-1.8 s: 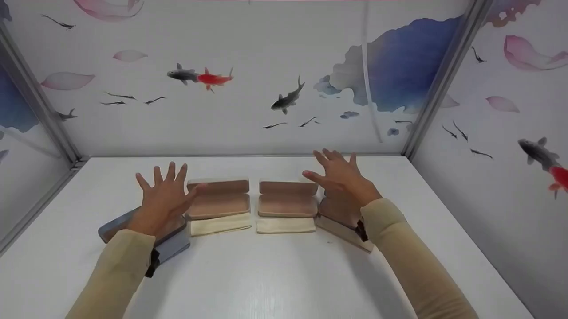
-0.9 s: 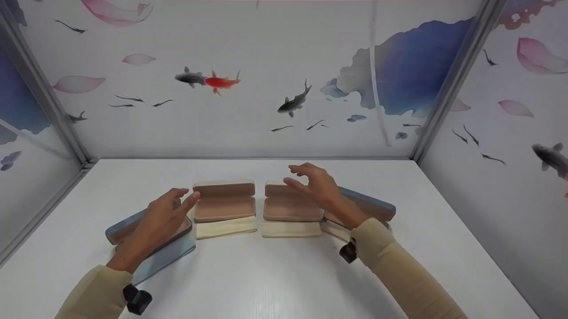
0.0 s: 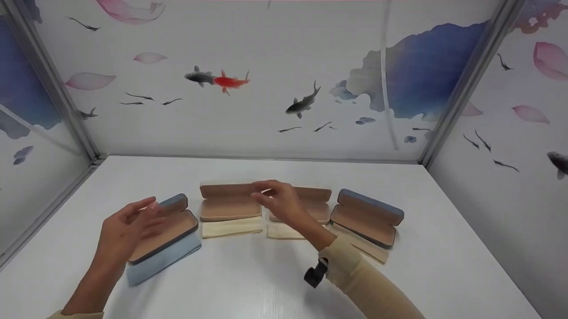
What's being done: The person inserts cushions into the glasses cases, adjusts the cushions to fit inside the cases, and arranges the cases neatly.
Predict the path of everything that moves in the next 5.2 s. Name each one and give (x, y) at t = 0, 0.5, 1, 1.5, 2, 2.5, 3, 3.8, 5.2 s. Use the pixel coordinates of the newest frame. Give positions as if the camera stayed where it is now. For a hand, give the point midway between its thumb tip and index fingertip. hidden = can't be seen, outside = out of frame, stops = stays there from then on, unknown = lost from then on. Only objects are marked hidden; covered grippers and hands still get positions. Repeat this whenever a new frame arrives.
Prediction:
light blue cloth: (164, 260) (164, 260) (164, 260) (164, 260) (164, 260) (157, 260) (158, 261) (154, 258) (159, 241)
left hand: (162, 201) (142, 219) (123, 243) (125, 260) (132, 265) (135, 269) (139, 272) (134, 264) (139, 247)
right hand: (256, 191) (229, 208) (212, 225) (205, 233) (200, 237) (200, 239) (200, 244) (197, 239) (200, 221)

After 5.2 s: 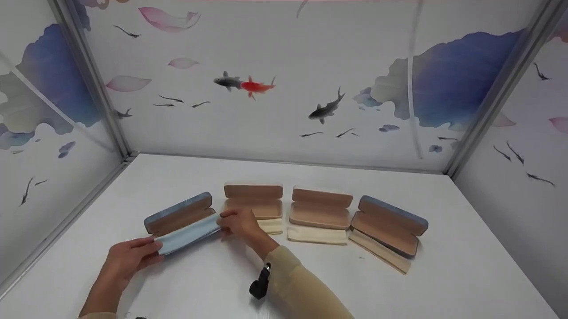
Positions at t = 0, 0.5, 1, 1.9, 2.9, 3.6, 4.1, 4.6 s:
left hand: (166, 241) (166, 235) (159, 234) (166, 240) (160, 241) (145, 227) (154, 223) (155, 224)
right hand: (223, 220) (221, 211) (219, 211) (218, 213) (218, 212) (222, 198) (210, 198) (212, 196)

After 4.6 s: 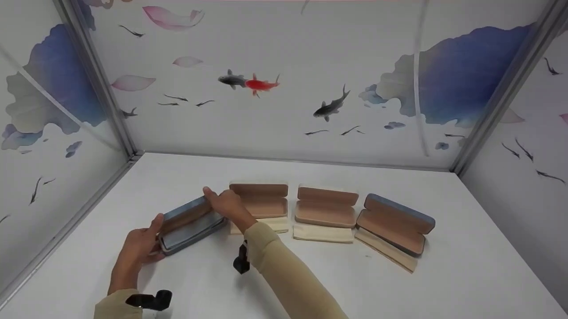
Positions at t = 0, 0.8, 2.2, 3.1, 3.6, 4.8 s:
left hand: (162, 222) (167, 225) (169, 231) (171, 235) (171, 238) (182, 205)
right hand: (218, 195) (220, 203) (225, 212) (226, 216) (222, 219) (236, 199)

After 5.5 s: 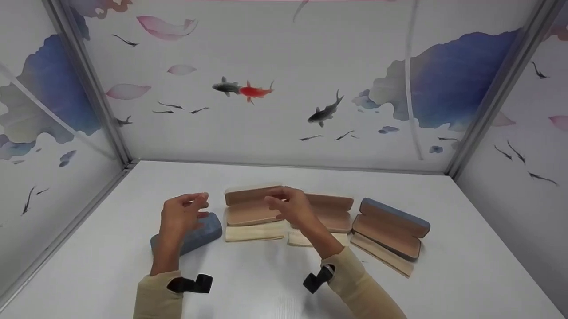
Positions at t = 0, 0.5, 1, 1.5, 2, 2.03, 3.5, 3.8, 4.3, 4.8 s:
cream cloth: (255, 232) (255, 232) (255, 232) (256, 231) (257, 235) (257, 235) (252, 223) (254, 218) (254, 210) (255, 209)
left hand: (210, 196) (220, 213) (229, 225) (235, 230) (233, 237) (233, 237) (231, 222) (231, 216) (232, 209) (235, 208)
right hand: (270, 197) (288, 201) (286, 218) (284, 227) (284, 233) (283, 234) (284, 215) (284, 211) (285, 200) (286, 199)

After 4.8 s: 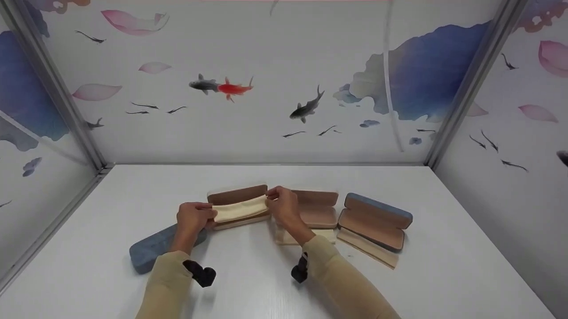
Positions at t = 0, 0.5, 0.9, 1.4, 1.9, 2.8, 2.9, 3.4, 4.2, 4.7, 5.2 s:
left hand: (219, 210) (219, 210) (218, 209) (218, 210) (219, 213) (213, 201) (213, 195) (213, 186) (214, 192) (217, 196) (218, 197)
right hand: (271, 198) (270, 201) (273, 202) (272, 202) (273, 203) (268, 201) (265, 196) (264, 174) (261, 182) (258, 189) (259, 191)

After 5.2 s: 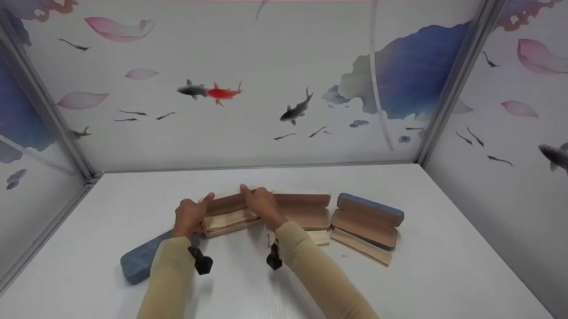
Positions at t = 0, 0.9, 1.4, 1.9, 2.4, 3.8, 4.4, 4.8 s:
left hand: (210, 203) (210, 207) (214, 211) (216, 216) (217, 215) (214, 218) stops
right hand: (251, 195) (254, 198) (254, 201) (255, 203) (257, 202) (262, 202) (258, 208) (258, 208)

